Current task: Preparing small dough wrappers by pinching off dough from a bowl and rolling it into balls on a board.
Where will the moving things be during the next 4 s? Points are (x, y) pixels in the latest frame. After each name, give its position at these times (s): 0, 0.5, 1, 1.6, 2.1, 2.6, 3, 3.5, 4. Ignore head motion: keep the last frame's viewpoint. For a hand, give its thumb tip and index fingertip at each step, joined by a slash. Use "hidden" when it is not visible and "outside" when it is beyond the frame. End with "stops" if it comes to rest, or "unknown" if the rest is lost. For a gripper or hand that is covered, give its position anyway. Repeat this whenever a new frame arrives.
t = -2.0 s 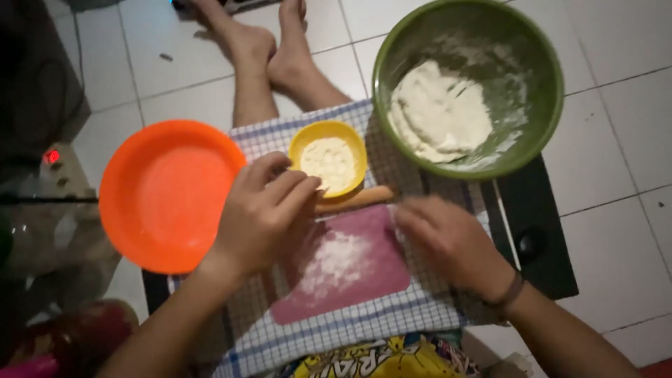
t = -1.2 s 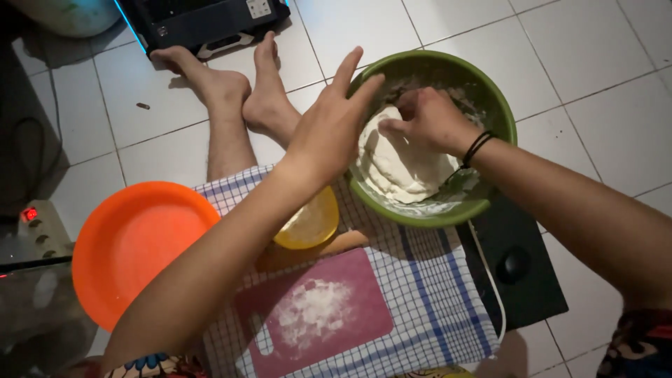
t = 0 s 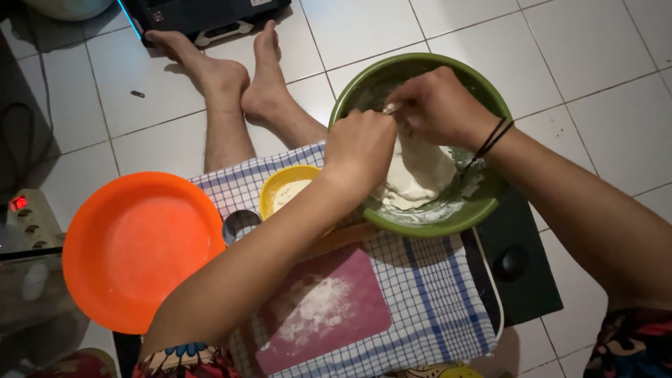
small piece of white dough: (391, 108) (394, 101) (400, 92) (419, 116) (417, 121) (426, 120) (435, 119) (446, 117) hidden
left hand: (376, 141)/(372, 142) (372, 140)/(369, 140) (379, 142)/(371, 141) (369, 143)/(370, 131) (384, 143)/(382, 134) (388, 136)/(384, 133) (394, 131)/(387, 132) (387, 148)/(386, 139) (299, 277)/(302, 260)
right hand: (406, 111)/(389, 101) (395, 108)/(390, 93) (397, 99)/(395, 87) (435, 125)/(420, 105) (425, 128)/(412, 108) (440, 122)/(429, 123) (437, 139)/(438, 136) (450, 114)/(440, 97) (348, 262)/(331, 240)

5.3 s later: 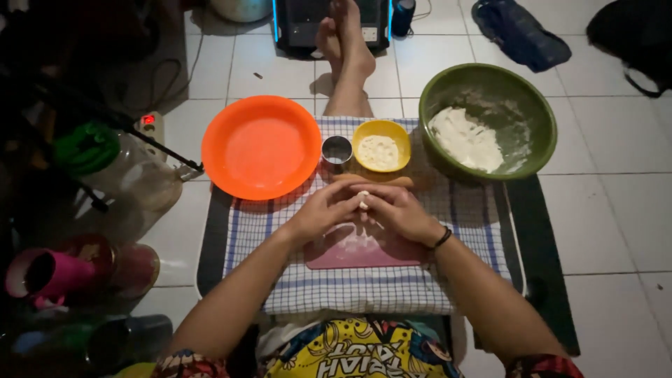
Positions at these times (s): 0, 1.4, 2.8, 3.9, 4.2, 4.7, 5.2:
left hand: (361, 202)/(364, 180) (363, 197)/(373, 183) (360, 186)/(371, 180) (354, 177)/(372, 176) stops
right hand: (361, 201)/(350, 190) (365, 207)/(356, 201) (360, 213)/(351, 198) (362, 224)/(357, 206) (363, 214)/(352, 203) (360, 224)/(355, 209) (360, 228)/(354, 219)

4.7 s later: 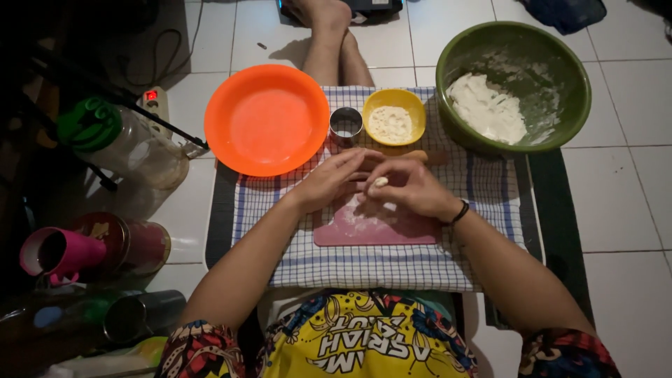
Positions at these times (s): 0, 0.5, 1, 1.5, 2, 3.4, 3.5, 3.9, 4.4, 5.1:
right hand: (368, 202)/(364, 186) (368, 206)/(362, 197) (372, 203)/(367, 181) (370, 197)/(362, 175) (369, 187)/(366, 193) (374, 194)/(364, 176) (374, 203)/(365, 175) (370, 194)/(359, 180) stops

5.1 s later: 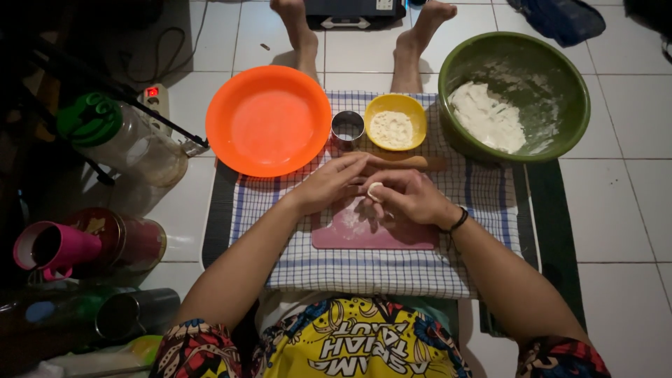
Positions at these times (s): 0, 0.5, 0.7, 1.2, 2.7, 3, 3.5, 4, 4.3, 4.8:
small piece of white dough: (375, 191) (370, 181) (373, 185) (391, 184) (366, 175) (365, 177) (371, 179) (386, 187) stops
left hand: (362, 157)/(381, 158) (363, 158)/(378, 157) (363, 157)/(380, 158) (379, 175)/(384, 161) (368, 174)/(373, 166) (369, 179)/(374, 167) (376, 186)/(379, 152) (363, 151)/(363, 152) (389, 125)/(380, 121) (395, 126)/(386, 125)
right hand: (372, 192)/(363, 195) (372, 202)/(359, 168) (371, 195)/(362, 182) (383, 187)/(386, 172) (379, 185)/(375, 179) (373, 186)/(371, 163) (376, 184)/(370, 173) (391, 196)/(385, 182) stops

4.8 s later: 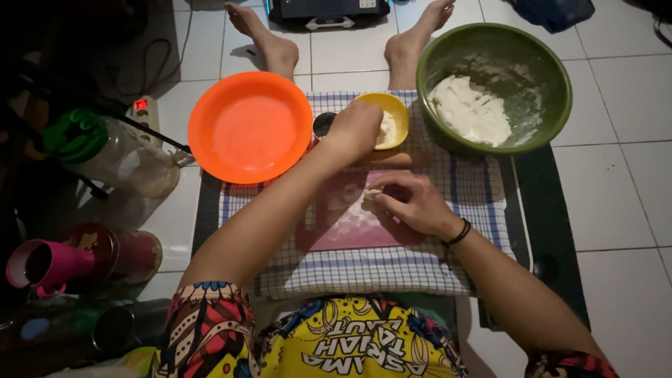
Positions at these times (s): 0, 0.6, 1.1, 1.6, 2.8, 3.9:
left hand: (380, 130)/(370, 129) (384, 130)/(384, 126) (387, 127)/(387, 125) (383, 126)/(393, 119) (384, 124)/(390, 119) (392, 150)/(392, 123)

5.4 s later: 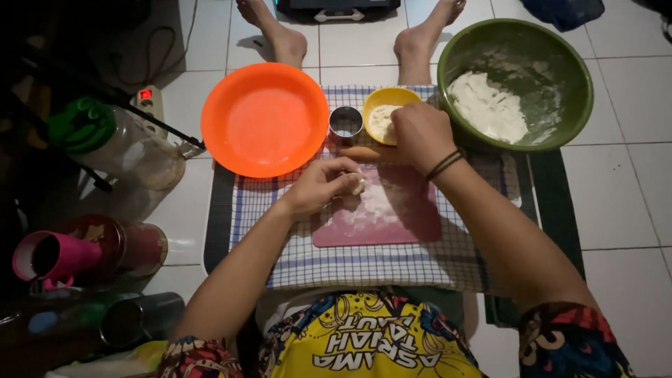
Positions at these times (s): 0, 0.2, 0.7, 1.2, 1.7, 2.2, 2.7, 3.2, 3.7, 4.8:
small piece of white dough: (359, 186) (360, 185) (360, 189) (359, 190) (362, 187) (360, 186) (360, 183) (365, 180) (363, 181) (372, 177)
right hand: (383, 145)/(402, 128) (388, 136)/(401, 130) (393, 115)/(389, 118) (377, 138)/(392, 123) (380, 151)/(383, 116) (381, 141)/(395, 130) (376, 182)/(376, 167) (364, 187)/(368, 166) (362, 188)/(363, 170) (367, 184)/(368, 165)

